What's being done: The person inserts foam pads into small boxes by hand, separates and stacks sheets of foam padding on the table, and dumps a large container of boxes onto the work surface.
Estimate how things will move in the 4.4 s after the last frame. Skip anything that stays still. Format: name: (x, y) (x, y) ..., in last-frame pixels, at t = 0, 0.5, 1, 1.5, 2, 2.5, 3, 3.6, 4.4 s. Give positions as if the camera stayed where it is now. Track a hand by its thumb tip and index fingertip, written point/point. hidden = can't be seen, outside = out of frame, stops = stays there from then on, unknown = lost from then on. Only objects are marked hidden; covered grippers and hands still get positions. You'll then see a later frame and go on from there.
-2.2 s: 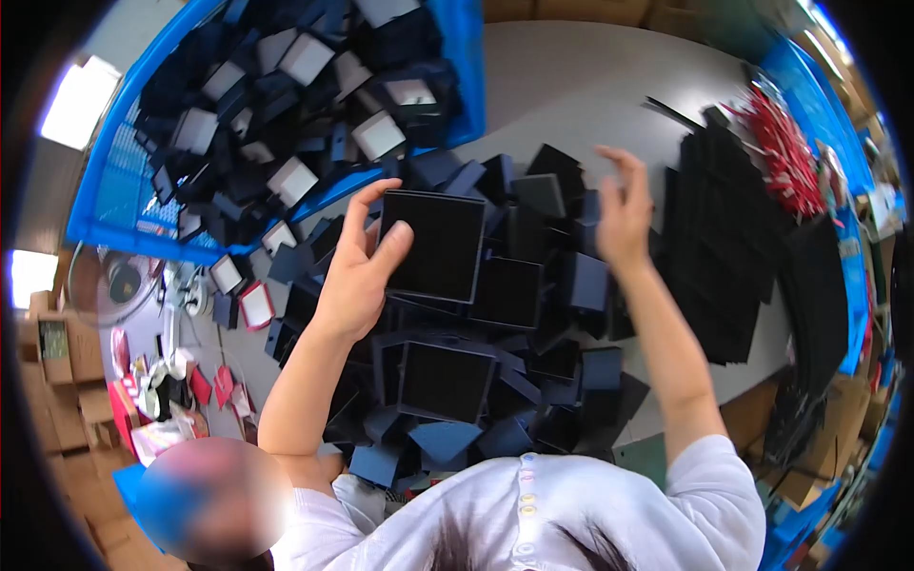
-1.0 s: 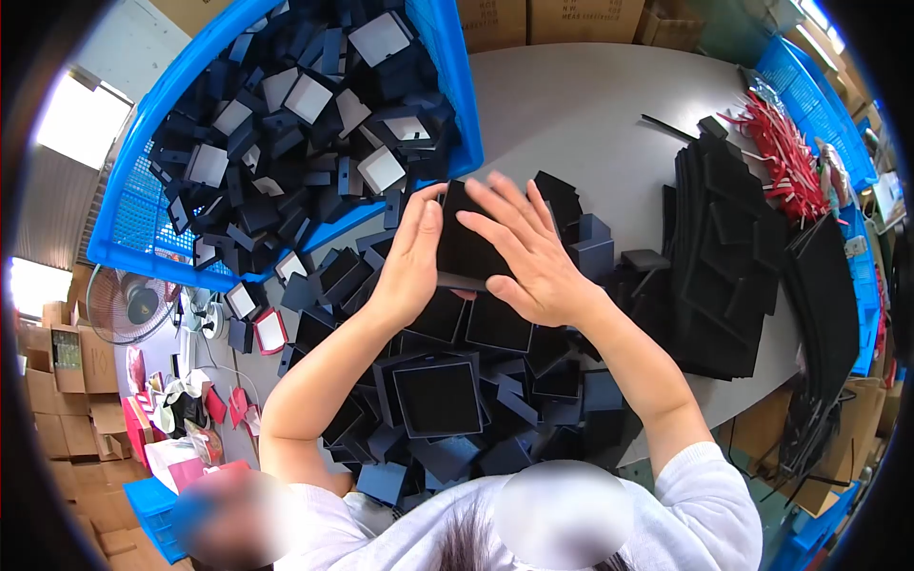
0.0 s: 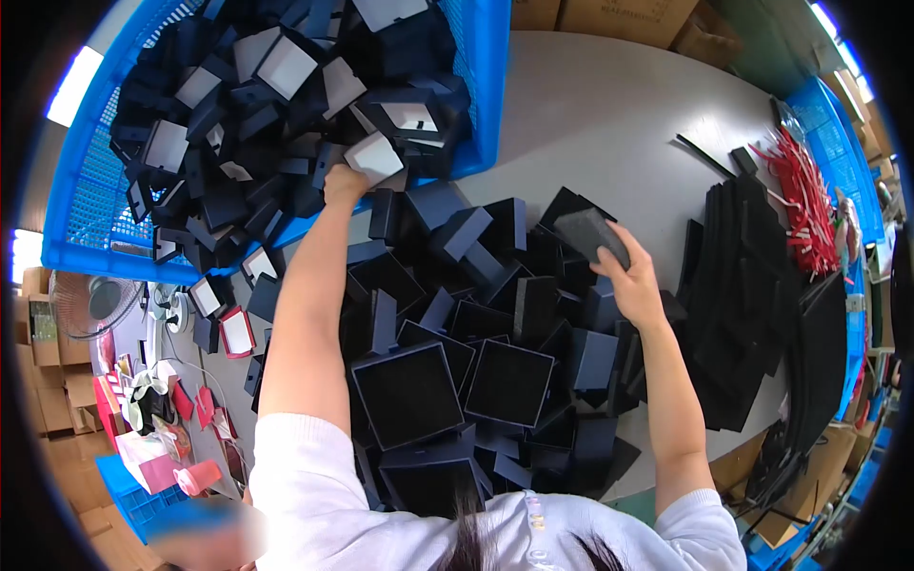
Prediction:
navy box: (374, 157) (477, 288) (470, 330) (325, 318) hidden hidden hidden hidden hidden
black foam pad: (591, 237) (487, 299) (470, 341) hidden hidden hidden hidden hidden hidden
navy box: hidden hidden hidden (359, 131) (415, 174) (474, 263) (422, 269) (422, 269) hidden
black foam pad: (536, 307) (537, 307) (539, 308) (541, 308) (566, 232) (472, 264) (422, 266) (422, 266) hidden
navy box: hidden (384, 182) (384, 182) (384, 182) (387, 180) (390, 177) (392, 175) (375, 182) (469, 338)
black foam pad: hidden hidden hidden hidden hidden (621, 260) (572, 219) (574, 224) (484, 357)
left hand: (363, 168)/(348, 173) (429, 228)/(449, 210) (438, 285)/(443, 249) (366, 171)/(365, 118) (387, 163)/(378, 110) (497, 292)/(450, 206) (415, 201)/(419, 172) (358, 222)/(374, 138) (432, 299)/(445, 200)
right hand: (602, 252)/(601, 226) (512, 352)/(474, 318) (548, 322)/(527, 265) (555, 314)/(547, 286) (587, 226)/(608, 198) (528, 251)/(551, 188) (586, 253)/(594, 208) (558, 260)/(582, 202) (632, 325)/(628, 272)

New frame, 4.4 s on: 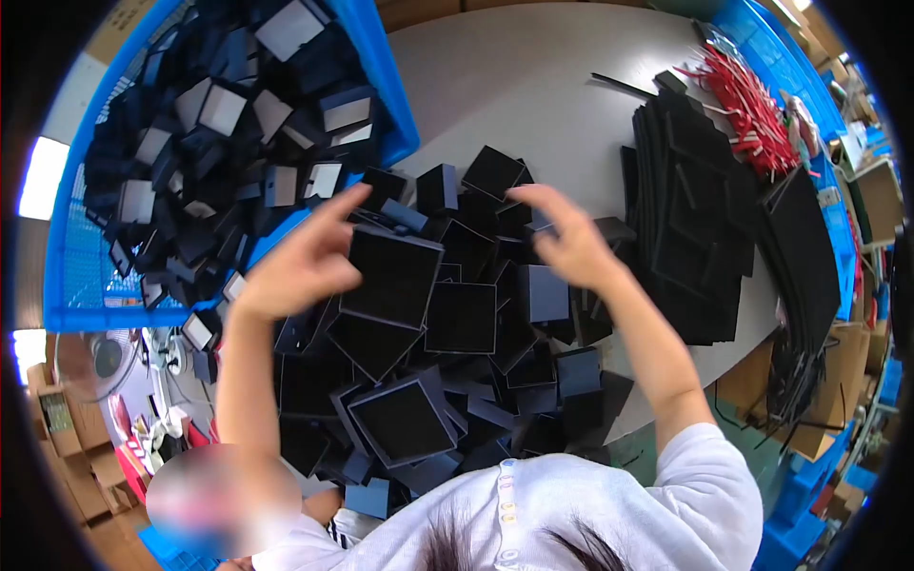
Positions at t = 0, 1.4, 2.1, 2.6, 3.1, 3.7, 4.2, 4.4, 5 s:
navy box: hidden (482, 279) (462, 305) hidden hidden hidden hidden hidden hidden
navy box: hidden hidden hidden (306, 202) (411, 339) (341, 308) (354, 295) hidden hidden
black foam pad: hidden hidden (605, 297) (609, 279) (457, 332) (356, 314) (406, 232) (401, 279) hidden
navy box: hidden hidden hidden (342, 117) (342, 117) (339, 113) (333, 180) (396, 262) (345, 373)
black foam pad: hidden hidden hidden hidden hidden hidden hidden (617, 304) (627, 280)
left hand: (350, 248)/(348, 173) (468, 262)/(451, 212) (322, 214)/(302, 175) (332, 222)/(306, 177) (418, 385)/(380, 238) (330, 148)/(306, 114) (308, 169)/(305, 129) (365, 231)/(373, 197) (337, 316)/(315, 222)
right hand: (555, 241)/(532, 193) (524, 282)/(516, 223) (612, 326)/(610, 271) (599, 296)/(622, 237) (467, 374)/(447, 313) (357, 338)/(351, 284) (397, 277)/(397, 220) (392, 315)/(383, 264) (609, 291)/(620, 252)

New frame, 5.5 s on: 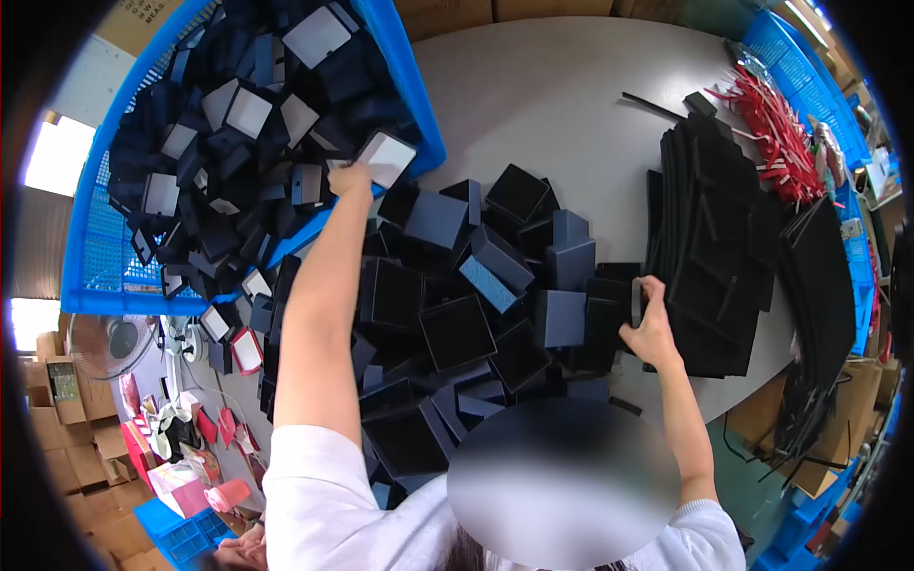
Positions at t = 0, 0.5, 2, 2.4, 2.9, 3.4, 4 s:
navy box: (386, 158) (480, 312) hidden hidden hidden hidden hidden
black foam pad: (637, 303) (494, 376) hidden hidden hidden hidden hidden
navy box: hidden hidden hidden (377, 152) (302, 186) (502, 334) (442, 339)
black foam pad: hidden hidden (601, 312) (625, 307) (601, 308) (506, 346) (451, 331)
left hand: (362, 154)/(353, 155) (487, 282)/(486, 241) (362, 158)/(347, 148) (405, 159)/(361, 144) (285, 190)/(280, 165) (479, 306)/(491, 273) (387, 206)/(365, 158)
right hand: (628, 320)/(647, 280) (463, 360)/(494, 259) (594, 328)/(615, 283) (617, 321)/(638, 283) (596, 327)/(610, 287) (552, 344)/(537, 287) (599, 318)/(625, 283)

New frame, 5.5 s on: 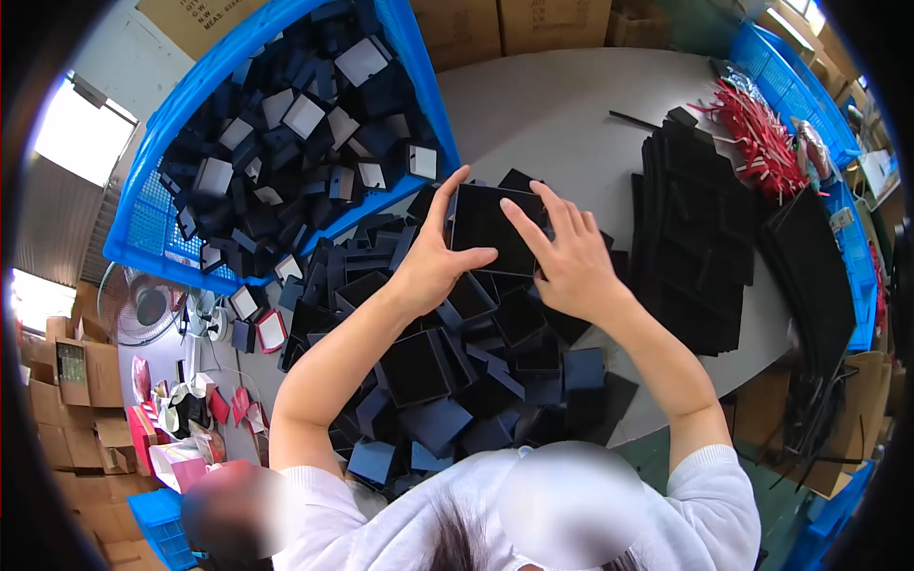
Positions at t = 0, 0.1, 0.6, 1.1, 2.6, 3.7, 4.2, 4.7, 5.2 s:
navy box: (493, 228) (487, 227) (467, 293) (467, 293) hidden hidden hidden hidden hidden
black foam pad: (493, 228) (487, 224) (468, 291) (468, 291) hidden hidden hidden hidden hidden
navy box: (421, 161) (421, 161) (426, 159) (429, 179) (467, 299) hidden hidden hidden hidden
black foam pad: hidden hidden (547, 413) (535, 266) (467, 297) hidden hidden hidden hidden
navy box: hidden hidden hidden hidden (370, 171) (436, 275) (465, 257) stops
black foam pad: hidden hidden hidden hidden (599, 239) (433, 273) (465, 256) stops
black foam pad: hidden hidden hidden hidden hidden hidden (724, 267) (618, 264) (648, 291)
left hand: (505, 255)/(477, 176) (497, 246)/(470, 180) (409, 158)/(420, 134) (411, 176)/(421, 135) (367, 159)/(359, 158) (474, 285)/(477, 220) (344, 177)/(324, 168) (344, 198)/(321, 175) (386, 186)/(364, 155)
right hand: (552, 258)/(522, 193) (539, 261)/(505, 198) (570, 390)/(536, 363) (531, 284)/(547, 226) (583, 249)/(599, 213) (679, 262)/(700, 229) (720, 266)/(738, 240) (616, 289)/(625, 247) (640, 311)/(653, 275)

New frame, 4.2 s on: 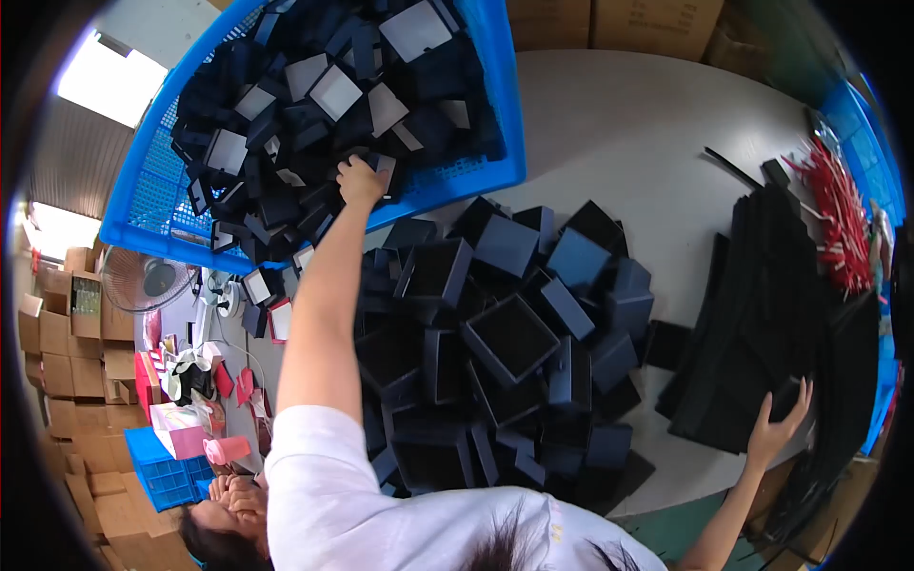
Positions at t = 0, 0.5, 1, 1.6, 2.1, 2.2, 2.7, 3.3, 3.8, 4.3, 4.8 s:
navy box: hidden hidden hidden (398, 176) (598, 491) (604, 515) (608, 510) (466, 459) (461, 458) (435, 455) hidden
black foam pad: (784, 398) (689, 396) (706, 419) (709, 446) (616, 499) (608, 517) (608, 510) (463, 458) (457, 457) (435, 455) hidden
thin black foam pad: hidden hidden hidden hidden hidden hidden hidden (636, 463) (729, 469) (677, 488) (614, 383)
left hand: (380, 169)/(357, 154) (377, 195)/(353, 162) (430, 186)/(408, 144) (442, 196)/(402, 162) (564, 515)/(646, 432) (569, 533)/(653, 451) (625, 515)/(642, 462) (494, 484)/(488, 359) (491, 495)/(480, 355) (458, 466)/(453, 363) (505, 374)/(545, 342)
right hand: (781, 393)/(809, 376) (675, 419)/(706, 382) (689, 437)/(718, 404) (693, 459)/(725, 429) (590, 518)/(592, 501) (600, 526)/(603, 509) (617, 515)/(669, 489) (646, 462)/(657, 446) (758, 469)/(768, 453) (717, 490)/(740, 464) (457, 491)/(518, 382)

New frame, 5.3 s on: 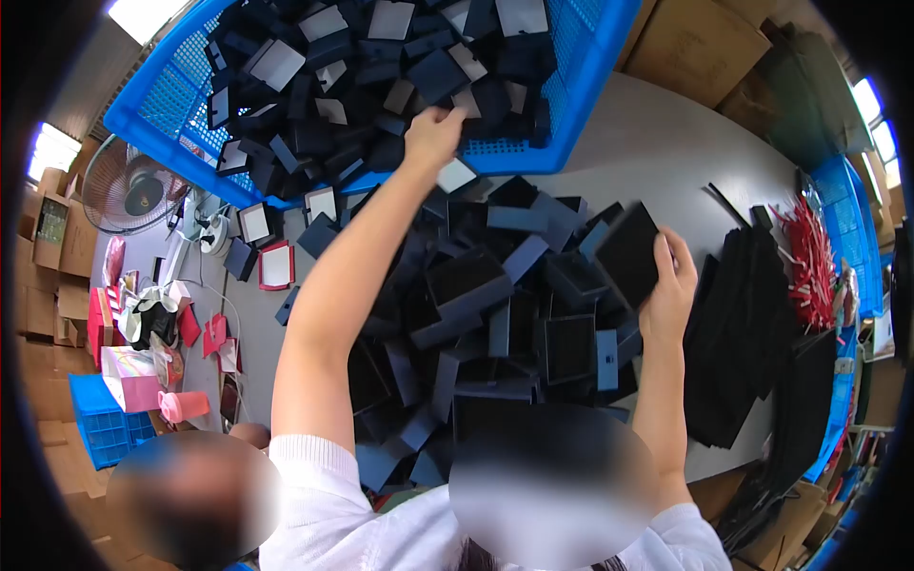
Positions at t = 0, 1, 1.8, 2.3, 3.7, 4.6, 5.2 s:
thin black foam pad: (630, 254) (688, 378) (559, 564) hidden hidden hidden hidden
navy box: (454, 108) (671, 356) (560, 562) hidden hidden hidden hidden
black foam pad: hidden hidden (621, 450) (598, 487) (763, 487) (714, 473) (653, 303)
thin black foam pad: hidden hidden hidden hidden (730, 456) (697, 463) hidden
left hand: (476, 123)/(464, 137) (686, 314)/(688, 291) outside/(589, 492) (484, 398)/(486, 353) (730, 443)/(746, 424) (709, 494)/(739, 411) (418, 160)/(410, 160)
right hand: (655, 241)/(651, 226) (721, 358)/(727, 342) (623, 462)/(648, 443) (611, 494)/(621, 483) (748, 511)/(772, 489) (693, 488)/(734, 471) (645, 354)/(665, 279)

